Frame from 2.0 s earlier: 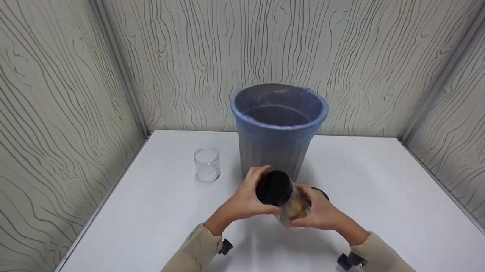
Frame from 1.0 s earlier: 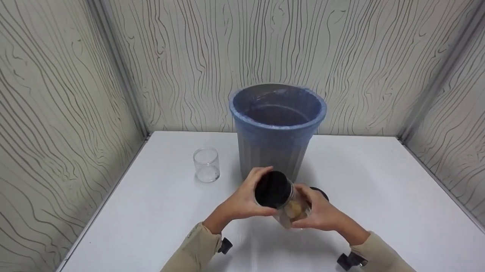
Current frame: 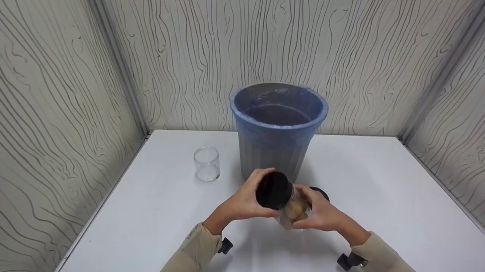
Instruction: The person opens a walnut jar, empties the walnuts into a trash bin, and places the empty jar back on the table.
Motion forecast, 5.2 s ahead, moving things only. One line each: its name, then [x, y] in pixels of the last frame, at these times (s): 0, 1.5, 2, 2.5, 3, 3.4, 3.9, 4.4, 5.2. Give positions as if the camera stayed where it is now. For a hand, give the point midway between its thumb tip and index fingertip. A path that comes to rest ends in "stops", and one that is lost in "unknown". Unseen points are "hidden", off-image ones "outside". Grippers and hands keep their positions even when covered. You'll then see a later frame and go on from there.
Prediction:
clear plastic jar with silver rim: [292, 209] [291, 198] [292, 198] [294, 197] stops
black screw-on jar lid: [274, 190] [259, 186] [249, 186] [241, 187] [234, 193] [230, 196] [227, 199] [221, 198] [219, 198]
bunch of walnuts: [294, 210] [296, 205] [298, 205] [300, 205] stops
left hand: [283, 197] [269, 192] [258, 193] [248, 195] [240, 199] [237, 202] [234, 208] [227, 208] [226, 206]
right hand: [294, 212] [299, 209] [302, 209] [303, 208] stops

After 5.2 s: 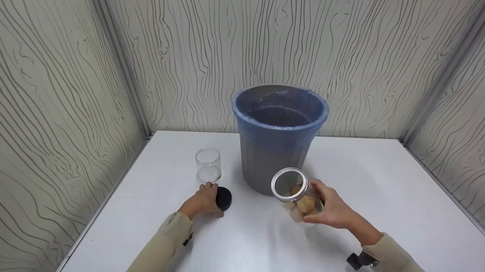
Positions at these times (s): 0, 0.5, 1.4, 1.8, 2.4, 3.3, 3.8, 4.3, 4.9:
clear plastic jar with silver rim: [296, 196] [296, 195] [297, 195] [298, 195] [298, 194] [306, 191] [319, 180] [335, 161] [347, 140]
bunch of walnuts: [302, 202] [302, 203] [302, 202] [303, 202] [303, 202] [312, 197] [325, 186] [341, 169] [352, 150]
left hand: [227, 207] [230, 197] [234, 145] [236, 127] [242, 113] unknown
right hand: [306, 207] [306, 206] [307, 206] [308, 207] [309, 206] [317, 202] [330, 191] [345, 173] [358, 154]

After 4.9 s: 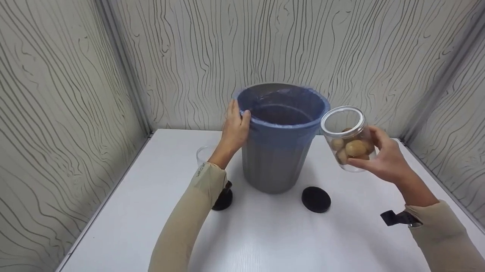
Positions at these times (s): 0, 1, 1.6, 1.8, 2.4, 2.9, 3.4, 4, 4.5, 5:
clear plastic jar with silver rim: [349, 138] [355, 112] [353, 105] [351, 103] [347, 97] [343, 95] stops
bunch of walnuts: [353, 148] [364, 121] [362, 113] [361, 110] [357, 104] [353, 101] [351, 98] [350, 96] [337, 99] [337, 99]
right hand: [359, 152] [366, 127] [367, 119] [366, 116] [364, 111] [360, 107] [358, 104] stops

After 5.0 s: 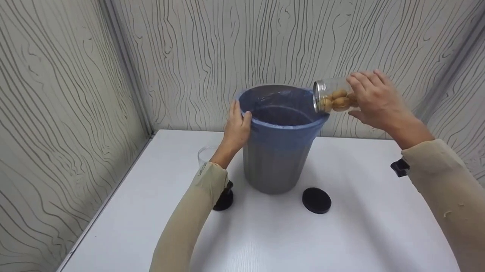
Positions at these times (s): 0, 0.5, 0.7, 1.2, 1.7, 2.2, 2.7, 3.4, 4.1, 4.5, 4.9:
clear plastic jar with silver rim: [343, 94] [343, 91] [342, 90] [339, 91] [339, 91] [339, 91] [341, 89] [334, 90] [335, 89] [334, 89] [337, 84]
bunch of walnuts: [337, 100] [333, 99] [332, 99] [330, 101] [329, 101] [327, 102] [323, 104] [319, 106] hidden hidden hidden
right hand: [355, 104] [353, 100] [352, 99] [351, 97] [350, 98] [352, 96] [353, 93] [346, 92] [346, 93] [345, 92] [349, 86]

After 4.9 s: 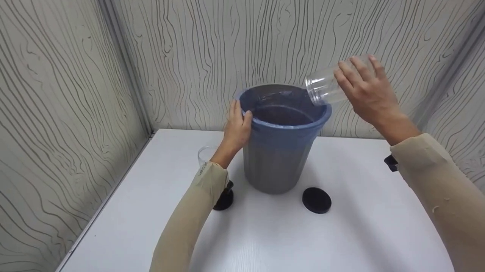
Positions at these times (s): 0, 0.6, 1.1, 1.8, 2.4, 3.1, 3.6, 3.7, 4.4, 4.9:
clear plastic jar with silver rim: [338, 84] [341, 86] [345, 91] [347, 97] [361, 108] [370, 129] [362, 146] [361, 149] [354, 163] [351, 168]
right hand: [350, 86] [349, 91] [354, 96] [360, 109] [368, 124] [373, 140] [367, 157] [367, 158] [359, 173] [357, 176]

